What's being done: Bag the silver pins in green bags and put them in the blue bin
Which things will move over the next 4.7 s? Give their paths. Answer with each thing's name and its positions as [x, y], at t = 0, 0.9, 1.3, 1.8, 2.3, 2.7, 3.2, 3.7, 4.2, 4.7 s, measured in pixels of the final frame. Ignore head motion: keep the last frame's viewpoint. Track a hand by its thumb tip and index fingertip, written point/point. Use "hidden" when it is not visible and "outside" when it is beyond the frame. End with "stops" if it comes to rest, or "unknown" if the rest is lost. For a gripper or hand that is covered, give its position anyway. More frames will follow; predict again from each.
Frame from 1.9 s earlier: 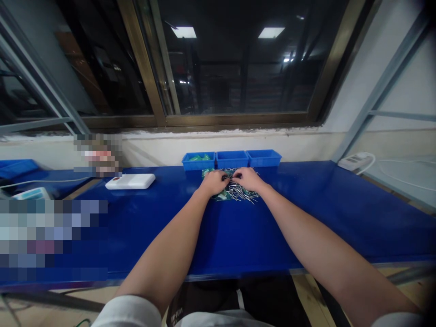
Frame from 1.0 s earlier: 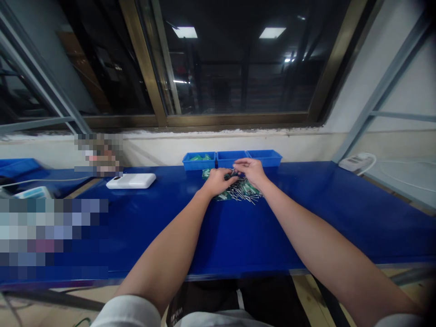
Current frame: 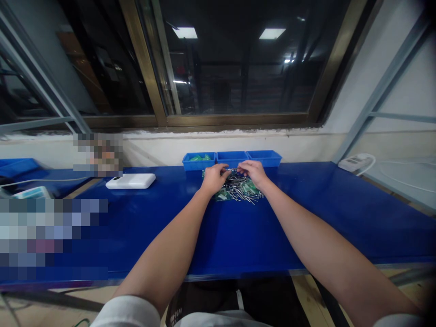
silver pin: hidden hidden hidden hidden hidden hidden hidden hidden [248, 163] [235, 169]
left hand: [229, 172]/[229, 167] [216, 174]/[216, 172] [216, 174]/[217, 172] [228, 176]/[224, 171] [229, 177]/[225, 174] [229, 177]/[226, 175] [229, 178]/[226, 175] [229, 178]/[226, 175] [231, 173]/[229, 169] [230, 170]/[233, 170]
right hand: [239, 163]/[239, 168] [277, 151]/[259, 155] [275, 151]/[263, 154] [250, 171]/[254, 171] [252, 173]/[251, 173] [246, 174]/[247, 175] [249, 176]/[250, 177] [250, 175]/[249, 175] [242, 163]/[244, 166] [237, 163]/[240, 173]

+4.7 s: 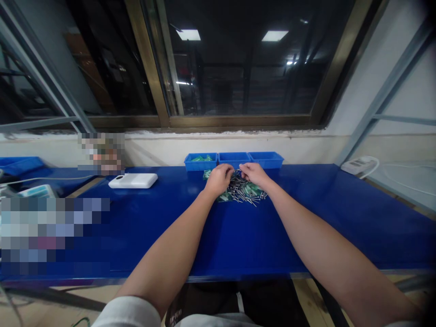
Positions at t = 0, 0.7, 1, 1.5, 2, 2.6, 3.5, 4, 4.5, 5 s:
silver pin: [237, 170] [243, 165] [258, 161] hidden hidden hidden hidden hidden hidden hidden
silver pin: hidden hidden hidden hidden hidden hidden [235, 171] [259, 160] hidden hidden
left hand: [232, 171]/[234, 171] [232, 173]/[231, 166] [228, 174]/[226, 169] [228, 178]/[226, 173] [229, 178]/[227, 174] [230, 178]/[227, 175] [232, 173]/[233, 175] [231, 175]/[232, 171] [231, 177]/[232, 173] [231, 171]/[228, 178]
right hand: [239, 165]/[242, 174] [245, 163]/[245, 165] [255, 162]/[256, 159] [254, 166]/[259, 156] [255, 169]/[259, 166] [252, 174]/[254, 176] [239, 169]/[238, 172] [256, 158]/[255, 159] unknown

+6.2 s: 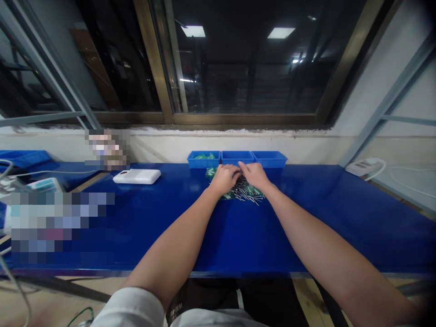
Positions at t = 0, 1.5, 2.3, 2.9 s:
left hand: [241, 175]/[241, 173] [232, 175]/[231, 170] [233, 176]/[231, 172] [234, 177]/[232, 174]
right hand: [239, 163]/[244, 177] [255, 161]/[260, 156] unknown

